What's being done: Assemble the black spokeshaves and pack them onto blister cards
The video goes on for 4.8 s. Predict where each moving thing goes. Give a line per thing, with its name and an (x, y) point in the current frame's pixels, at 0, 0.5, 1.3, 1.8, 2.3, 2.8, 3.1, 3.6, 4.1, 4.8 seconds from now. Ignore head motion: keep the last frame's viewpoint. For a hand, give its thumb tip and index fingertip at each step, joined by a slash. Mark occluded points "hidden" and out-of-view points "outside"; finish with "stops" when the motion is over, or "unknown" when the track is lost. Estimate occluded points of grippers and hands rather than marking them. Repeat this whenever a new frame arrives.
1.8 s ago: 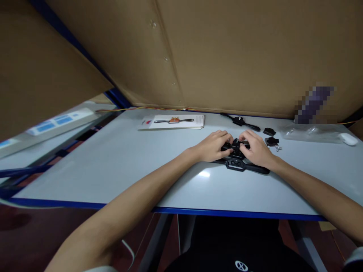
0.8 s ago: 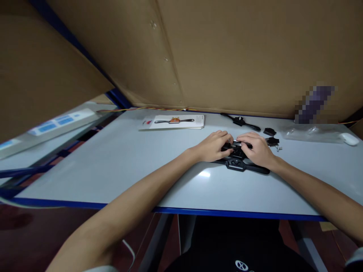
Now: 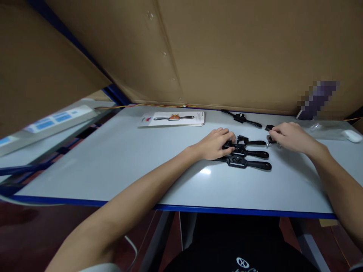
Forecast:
left hand: (234, 148)/(232, 144) (234, 148)/(232, 144) (234, 149)/(235, 139) (235, 148)/(236, 140) (235, 146)/(236, 141) (235, 146)/(236, 141) (234, 146)/(236, 142) (234, 147)/(235, 142) (233, 147)/(234, 141) (233, 147)/(239, 137)
right hand: (271, 133)/(278, 143) (265, 128)/(272, 136) (242, 147)/(233, 144) (243, 144)/(234, 143) (244, 143)/(235, 140) (244, 143)/(236, 140) (246, 142)/(238, 140) (246, 142)/(240, 140) (244, 142)/(239, 141) (240, 141)/(234, 134)

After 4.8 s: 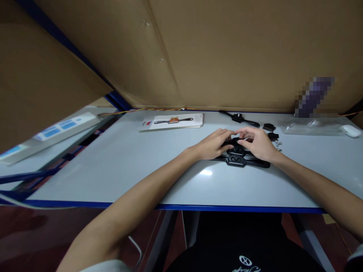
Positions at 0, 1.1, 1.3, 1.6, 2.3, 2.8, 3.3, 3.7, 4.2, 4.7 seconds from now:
black spokeshave: (238, 119) (238, 119) (238, 119) (238, 119) (238, 119) (238, 118) (238, 118) (236, 125) (233, 134) (235, 131)
black cap iron: (238, 138) (259, 129) stops
black cap iron: (238, 117) (238, 117) (238, 117) (238, 117) (238, 117) (238, 117) (238, 117) (236, 124) (234, 132) (235, 130)
small silver thumbscrew: hidden hidden hidden hidden hidden hidden (240, 115) (238, 122) (237, 125) (235, 128)
left hand: (232, 147)/(237, 137) (232, 145)/(239, 144) (231, 145)/(237, 146) (231, 145)/(235, 146) (232, 147)/(239, 141) (232, 146)/(239, 142) (228, 146)/(237, 142) (224, 146)/(232, 140) (221, 138)/(227, 131) (226, 147)/(232, 131)
right hand: (238, 141)/(232, 134) (261, 130)/(258, 127) (259, 131)/(256, 130) (258, 132)/(254, 132) (259, 125)/(253, 122) (255, 122)/(251, 119) (255, 123)/(250, 118) (255, 132)/(244, 129) (254, 136)/(240, 135) (253, 135)/(238, 133)

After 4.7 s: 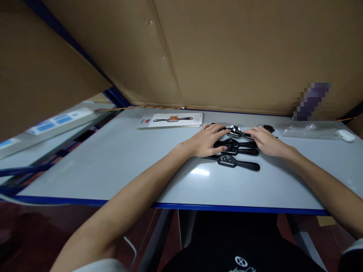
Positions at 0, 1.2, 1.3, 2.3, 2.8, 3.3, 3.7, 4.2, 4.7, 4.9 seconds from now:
black spokeshave: (230, 150) (231, 150) (231, 151) (228, 158) stops
black spokeshave: (231, 144) (230, 142) (230, 143) (230, 151) stops
black spokeshave: (235, 132) (234, 137) (234, 138) (233, 144) stops
black cap iron: (235, 131) (234, 136) (234, 136) (234, 142) stops
small silver thumbscrew: (235, 128) (234, 134) (234, 135) (235, 141) (235, 141) (235, 140) (235, 141) (235, 140) (235, 140) hidden
left hand: (226, 147)/(231, 132) (225, 148)/(229, 134) (225, 149)/(229, 135) (231, 147)/(229, 142) (231, 145)/(231, 141) (231, 145)/(232, 141) (231, 145)/(233, 140) (231, 145)/(232, 141) (231, 145)/(233, 139) (231, 145)/(232, 138)
right hand: (252, 137)/(238, 134) (246, 139)/(240, 138) (246, 139)/(239, 139) (236, 142)/(234, 138) (235, 143)/(234, 144) (232, 143)/(234, 145) (234, 141)/(238, 149) (238, 143)/(231, 146) (240, 142)/(233, 140) (239, 144)/(230, 143)

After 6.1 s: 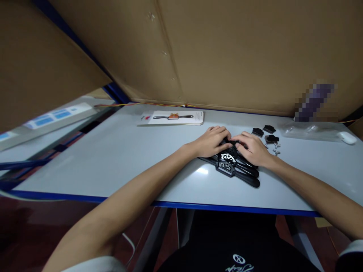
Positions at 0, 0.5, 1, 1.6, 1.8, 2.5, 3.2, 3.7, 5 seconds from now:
right hand: (237, 144)/(230, 143) (240, 145)/(235, 145) (238, 144)/(231, 141) (237, 145)/(233, 148) (238, 145)/(234, 149) (239, 144)/(237, 149) (238, 142)/(235, 139) (241, 146)/(238, 148) (241, 143)/(238, 143)

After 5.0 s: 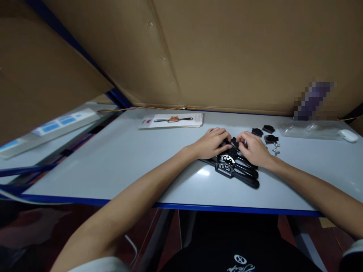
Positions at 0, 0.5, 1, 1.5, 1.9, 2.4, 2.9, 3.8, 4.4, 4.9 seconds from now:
black cap iron: (234, 141) (234, 141) (234, 141) (234, 142) (235, 142) (237, 139) (238, 139) (240, 138) (241, 135) (241, 134)
left hand: (231, 146)/(229, 143) (231, 146)/(234, 141) (232, 146)/(236, 140) (231, 146)/(234, 139) (231, 145)/(231, 143) (230, 146)/(233, 146) (230, 145)/(235, 143) (231, 146)/(235, 140) (231, 146)/(238, 143) (229, 143)/(238, 140)
right hand: (241, 143)/(238, 144) (241, 142)/(235, 143) (253, 139)/(253, 143) (238, 146)/(232, 144) (239, 145)/(231, 142) (240, 145)/(233, 142) (241, 144)/(235, 143) (240, 139)/(239, 143) (241, 138)/(240, 142) (243, 137)/(237, 138)

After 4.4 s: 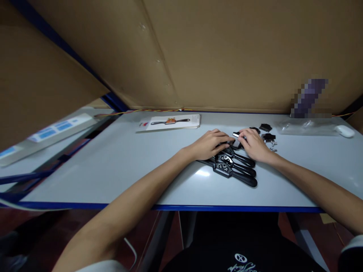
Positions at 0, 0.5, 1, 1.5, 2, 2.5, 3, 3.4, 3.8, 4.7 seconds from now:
black spokeshave: (223, 169) (223, 169) (223, 169) (223, 169) (223, 169) (223, 169) (223, 169) (227, 168) (224, 160) (222, 144)
black spokeshave: (225, 159) (225, 159) (225, 159) (225, 159) (225, 159) (225, 159) (225, 159) (229, 160) (227, 153) (223, 141)
black spokeshave: (228, 152) (228, 152) (228, 152) (228, 152) (228, 152) (228, 152) (228, 152) (231, 154) (229, 148) (224, 136)
black spokeshave: (232, 144) (232, 144) (232, 144) (234, 144) (234, 144) (234, 145) (235, 146) (235, 148) (231, 144) (224, 132)
black cap iron: (238, 134) (238, 133) (237, 135) (237, 135) (237, 135) (237, 135) (244, 140) (249, 147) (260, 154) (253, 133)
slotted steel blade: (234, 142) (234, 142) (233, 140) (253, 129) (255, 133) (253, 134) (252, 136) stops
left hand: (229, 145)/(236, 142) (226, 142)/(235, 140) (228, 143)/(235, 136) (229, 144)/(232, 139) (229, 144)/(233, 140) (238, 161)/(241, 152) (240, 166)/(245, 153) (240, 168)/(246, 153) (237, 157)/(242, 147) (227, 133)/(227, 134)
right hand: (239, 137)/(238, 141) (241, 137)/(235, 137) (239, 137)/(237, 141) (255, 124)/(257, 130) (259, 129)/(258, 135) (249, 144)/(238, 143) (251, 144)/(240, 141) (252, 149)/(249, 152) (264, 156)/(261, 155) (256, 133)/(252, 130)

